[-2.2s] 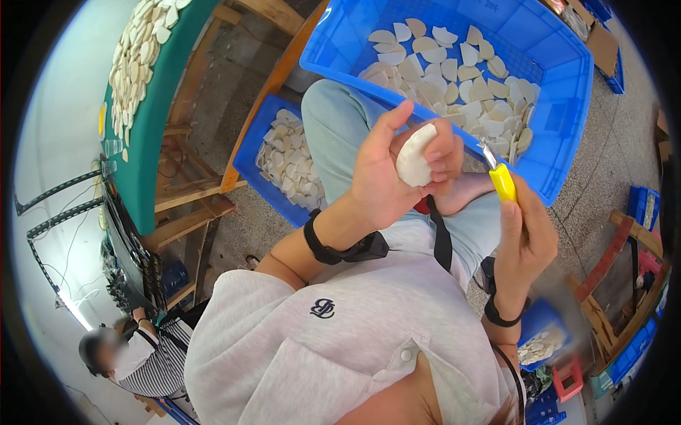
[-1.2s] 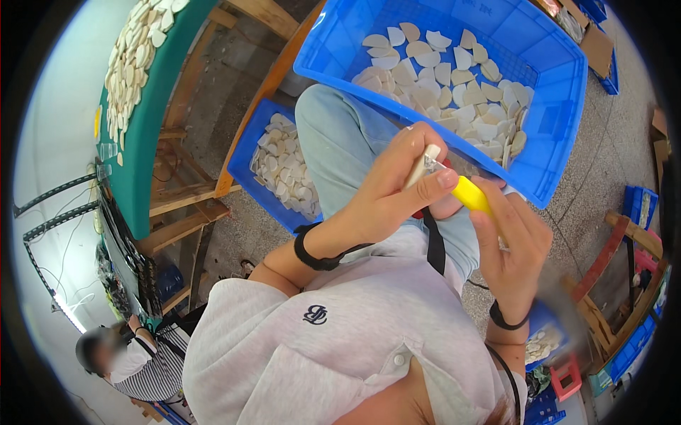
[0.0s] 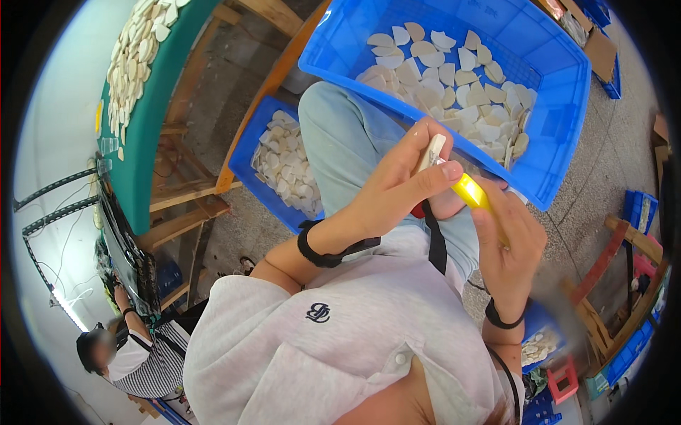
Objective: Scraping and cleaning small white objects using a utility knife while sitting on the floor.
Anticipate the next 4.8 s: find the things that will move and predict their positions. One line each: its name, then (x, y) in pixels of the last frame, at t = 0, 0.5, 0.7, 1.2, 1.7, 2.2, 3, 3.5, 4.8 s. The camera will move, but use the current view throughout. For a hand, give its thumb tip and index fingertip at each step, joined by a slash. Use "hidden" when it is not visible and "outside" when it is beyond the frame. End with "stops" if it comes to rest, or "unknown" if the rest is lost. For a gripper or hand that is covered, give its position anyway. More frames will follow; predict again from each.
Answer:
yellow utility knife: (467, 189) (480, 162) (507, 160) (509, 163) (501, 154) (485, 132) (512, 128) (512, 146) (547, 183)
white half-round piece: (430, 154) (427, 166) (417, 158) (399, 151) (367, 131) (334, 120) hidden hidden hidden
white grooved half-round piece: hidden hidden hidden hidden hidden hidden hidden (452, 45) (499, 167)
left hand: (451, 167)/(449, 155) (452, 164)/(441, 163) (410, 115)/(432, 163) (404, 107)/(407, 154) (350, 87)/(377, 127) (317, 103)/(349, 91) (293, 10)/outside (451, 49)/(449, 44) (487, 159)/(503, 117)
right hand: (472, 210)/(481, 182) (484, 186)/(496, 160) (510, 182)/(516, 160) (513, 183)/(515, 165) (504, 174)/(507, 158) (490, 152)/(495, 140) (520, 150)/(515, 139) (515, 160)/(515, 152) (516, 183)/(506, 178)

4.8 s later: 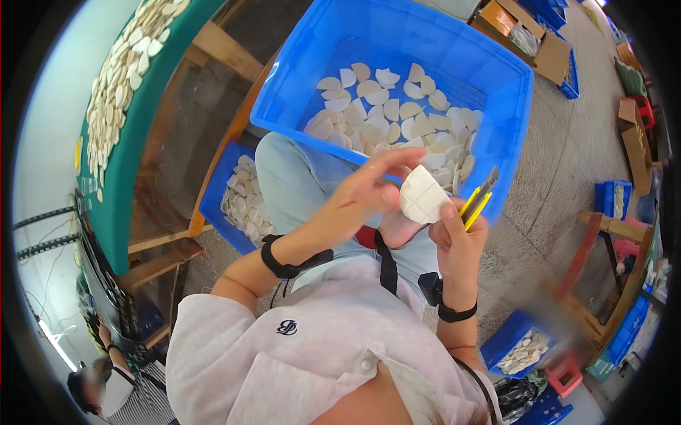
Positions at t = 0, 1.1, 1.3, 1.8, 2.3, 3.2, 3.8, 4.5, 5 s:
yellow utility knife: (478, 202) (401, 220) (397, 217) (401, 209) (394, 217) (392, 214) (392, 216) (423, 199) (388, 222)
white grooved half-round piece: (422, 197) (357, 200) (354, 202) (355, 196) (353, 196) (351, 195) (351, 197) (333, 197) (344, 193)
left hand: (402, 193)/(419, 152) (386, 207)/(372, 197) (378, 202)/(368, 199) (389, 203)/(367, 196) (386, 205)/(366, 193) (386, 205)/(362, 188) (380, 204)/(361, 191) (329, 159)/(346, 198) (378, 201)/(357, 198)
right hand: (445, 207)/(436, 204) (396, 235)/(406, 205) (393, 233)/(405, 204) (393, 225)/(408, 197) (390, 232)/(401, 203) (389, 230)/(400, 201) (389, 231)/(400, 204) (422, 214)/(431, 196) (383, 229)/(390, 206)

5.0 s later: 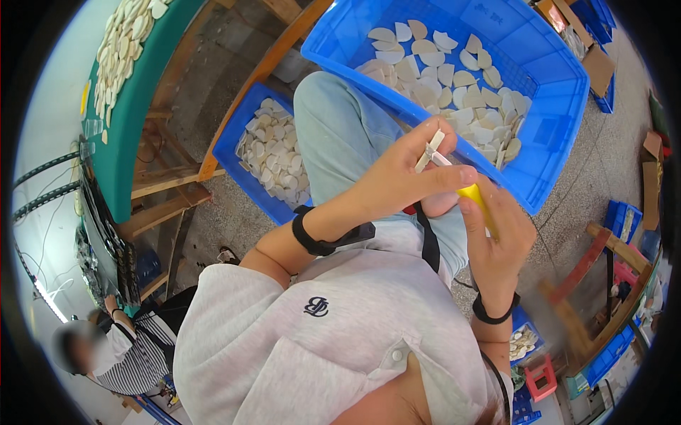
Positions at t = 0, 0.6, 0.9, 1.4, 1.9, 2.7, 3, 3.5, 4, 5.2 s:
yellow utility knife: (469, 191) (465, 187) (466, 188) (466, 190) (505, 164) (461, 182) (460, 183) (456, 168) (483, 190) (473, 195)
white grooved half-round piece: (430, 150) (428, 150) (426, 153) (424, 159) (424, 157) (423, 152) (420, 156) (415, 151) (429, 196) (442, 169)
left hand: (469, 167)/(442, 158) (466, 171)/(438, 160) (465, 171)/(441, 161) (465, 178)/(439, 161) (443, 142)/(437, 158) (454, 159)/(438, 158) (445, 164)/(439, 157) (455, 156)/(432, 156) (420, 109)/(439, 204) (471, 184)/(453, 168)
right hand: (461, 198)/(475, 174) (457, 201)/(476, 173) (458, 199)/(477, 173) (459, 205)/(476, 178) (500, 180)/(513, 166) (456, 199)/(473, 173) (456, 200)/(472, 174) (453, 185)/(467, 163) (459, 189)/(462, 167) (470, 213)/(482, 186)

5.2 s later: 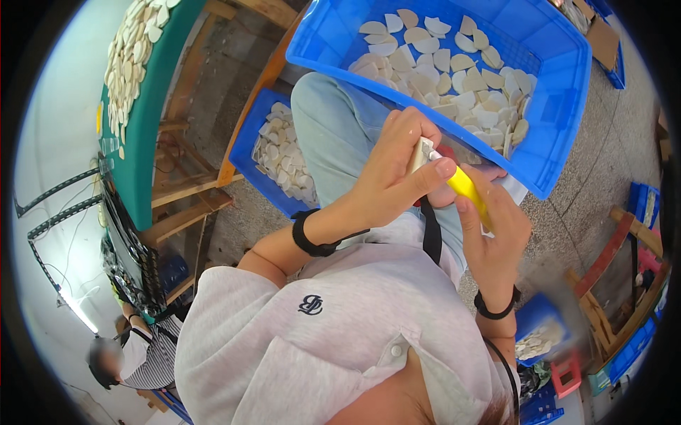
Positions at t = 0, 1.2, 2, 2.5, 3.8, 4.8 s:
yellow utility knife: (460, 181) (473, 168) (482, 155) (454, 137) (518, 138) (531, 145)
white grooved half-round piece: (419, 155) (398, 146) (376, 128) (126, 75) hidden hidden
left hand: (451, 167)/(434, 153) (393, 98)/(406, 146) (359, 74)/(386, 121) (105, 83)/(117, 58) (405, 44)/(406, 40) (496, 118)/(500, 104)
right hand: (458, 200)/(469, 170) (472, 186)/(480, 166) (479, 173)/(485, 152) (457, 154)/(462, 141) (511, 145)/(523, 135) (508, 144)/(505, 135)

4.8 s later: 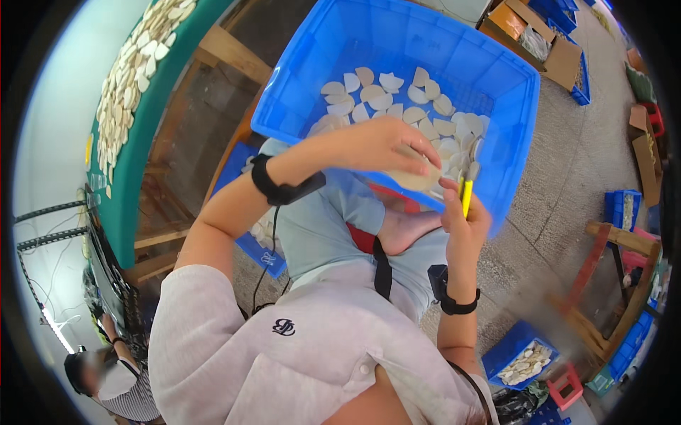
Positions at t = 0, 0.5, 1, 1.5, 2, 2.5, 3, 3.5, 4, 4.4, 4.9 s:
yellow utility knife: (468, 191) (421, 203) (407, 198) (399, 210) (363, 221) (362, 222) (361, 218) (365, 221) (358, 210) (396, 204) (360, 219)
cream half-round piece: (415, 173) (370, 212) (356, 207) (309, 205) (326, 193) (328, 196) (323, 202) (323, 203) (322, 199) (309, 206) (325, 197)
left hand: (426, 174)/(434, 158) (371, 221)/(395, 180) (370, 230)/(372, 185) (310, 175)/(323, 200) (334, 208)/(341, 196) (336, 202)/(342, 196) (342, 199)/(337, 202) (343, 203)/(336, 205) (342, 195)/(336, 201) (305, 175)/(317, 199) (333, 198)/(343, 196)
right hand: (444, 194)/(444, 185) (396, 216)/(393, 214) (394, 211)/(389, 207) (399, 224)/(398, 207) (366, 238)/(371, 214) (365, 239)/(371, 212) (363, 236)/(369, 210) (369, 239)/(375, 216) (363, 229)/(368, 206) (398, 220)/(405, 202) (364, 236)/(370, 213)

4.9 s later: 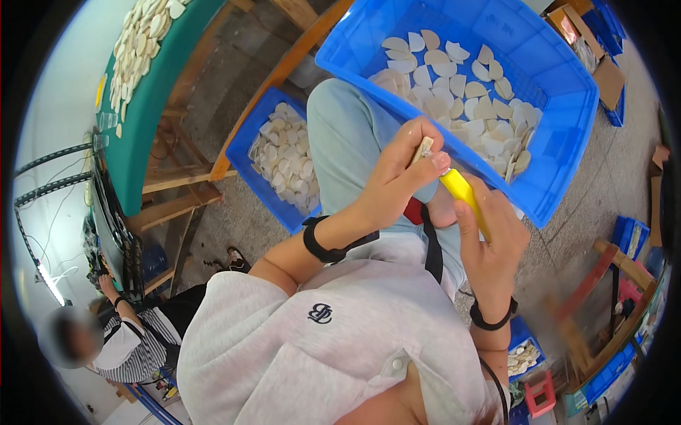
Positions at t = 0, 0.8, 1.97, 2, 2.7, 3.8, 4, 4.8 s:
yellow utility knife: (456, 185) (455, 186) (453, 114) (453, 113) (462, 118) (503, 138) (501, 155) (501, 157)
cream half-round piece: (421, 152) (415, 161) (350, 120) (350, 120) (334, 141) hidden hidden hidden
left hand: (435, 155)/(438, 156) (441, 163)/(425, 169) (347, 104)/(361, 120) (345, 102)/(360, 117) (317, 116)/(333, 116) (360, 54)/(357, 41) (420, 86)/(418, 71) (398, 92)/(398, 84)
right hand: (456, 203)/(469, 180) (457, 204)/(470, 179) (440, 125)/(444, 116) (443, 127)/(446, 118) (465, 131)/(468, 123) (492, 141)/(503, 135) (498, 158)/(504, 157) (495, 161)/(499, 162)

